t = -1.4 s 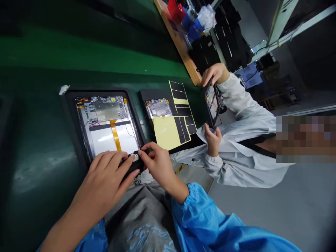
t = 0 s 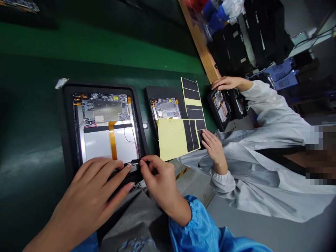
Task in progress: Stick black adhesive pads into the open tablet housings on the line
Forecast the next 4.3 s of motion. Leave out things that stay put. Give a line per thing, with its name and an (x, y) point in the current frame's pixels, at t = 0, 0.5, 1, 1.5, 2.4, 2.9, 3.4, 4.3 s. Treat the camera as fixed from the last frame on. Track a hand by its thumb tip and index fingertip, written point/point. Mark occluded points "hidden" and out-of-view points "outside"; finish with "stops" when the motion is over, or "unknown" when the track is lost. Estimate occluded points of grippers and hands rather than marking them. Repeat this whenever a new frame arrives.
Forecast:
left hand: (129, 183)/(131, 168) (127, 182)/(132, 168) (127, 188)/(136, 172) (130, 193)/(139, 175) (125, 188)/(138, 177) (122, 189)/(140, 175) (125, 189)/(136, 174) (119, 183)/(127, 170)
right hand: (141, 162)/(137, 163) (141, 160)/(139, 164) (143, 161)/(141, 165) (142, 162)/(139, 164) (151, 156)/(138, 167) (140, 162)/(138, 166) (153, 166)/(151, 169) (142, 175)/(133, 165)

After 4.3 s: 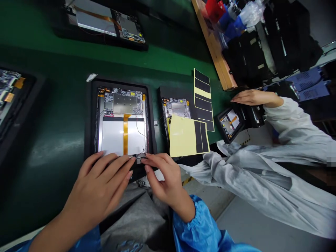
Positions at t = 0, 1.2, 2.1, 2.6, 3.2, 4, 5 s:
left hand: (127, 171)/(136, 161) (133, 171)/(137, 160) (136, 168)/(140, 165) (137, 166)/(135, 174) (148, 145)/(142, 154) (150, 143)/(145, 153) (164, 138)/(150, 145)
right hand: (148, 168)/(142, 155) (146, 156)/(147, 160) (146, 156)/(148, 158) (145, 157)/(148, 159) (145, 156)/(149, 160) (148, 157)/(143, 153) (154, 164)/(145, 154)

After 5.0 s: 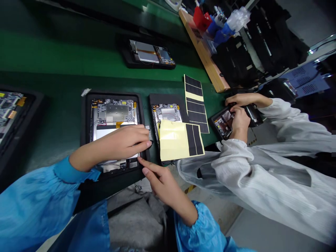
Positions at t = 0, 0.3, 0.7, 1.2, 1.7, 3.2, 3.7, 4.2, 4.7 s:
small black tape strip: hidden hidden hidden hidden (165, 137) hidden (140, 137) stops
left hand: (152, 142)/(140, 150) (154, 142)/(144, 150) (145, 149)/(143, 155) (138, 163)/(148, 154) (139, 156)/(147, 154) (144, 120)/(140, 126) (144, 121)/(141, 125) (143, 122)/(140, 126) (140, 123)/(139, 127)
right hand: (144, 169)/(136, 158) (137, 175)/(138, 156) (139, 177)/(140, 156) (148, 166)/(144, 156) (168, 134)/(164, 136) (142, 140)/(133, 138) (138, 154)/(137, 137) (134, 156)/(138, 134) (145, 153)/(143, 141)

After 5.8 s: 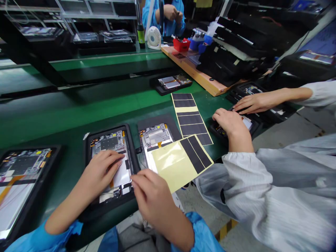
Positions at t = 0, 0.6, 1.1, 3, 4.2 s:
left hand: (121, 162)/(123, 158) (121, 158)/(130, 158) (128, 151)/(127, 157) unknown
right hand: (135, 182)/(126, 182) (133, 165)/(130, 169) (135, 158)/(133, 164) (124, 161)/(124, 161) (128, 200)/(132, 170)

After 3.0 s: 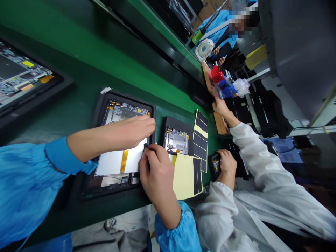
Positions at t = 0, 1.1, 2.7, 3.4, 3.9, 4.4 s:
open tablet on flat black foam mat: (177, 142) (177, 142) (177, 142) (163, 151) (152, 173) (122, 121)
yellow backing sheet with a few black pads: (186, 176) (186, 176) (186, 176) (184, 178) (185, 169) (176, 158)
right hand: (147, 154)/(141, 151) (124, 196)/(142, 164) unknown

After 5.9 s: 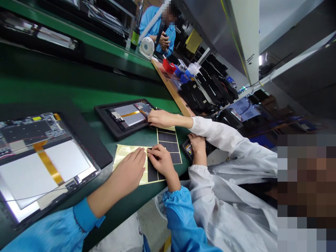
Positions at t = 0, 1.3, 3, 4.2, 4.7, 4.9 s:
yellow backing sheet with a few black pads: (142, 165) (132, 188) (136, 189) (96, 213) (87, 240) (87, 240)
wide black adhesive pad: (152, 168) (145, 190) (154, 190) outside outside outside
left hand: (143, 166)/(146, 153) (135, 189)/(141, 172) (136, 189)/(140, 173) (159, 182)/(166, 174) (167, 192)/(166, 175) unknown
right hand: (148, 152)/(144, 153) (144, 170)/(140, 169) (171, 176)/(168, 179) (116, 213)/(98, 235) (116, 199)/(109, 220) (112, 216)/(106, 249)

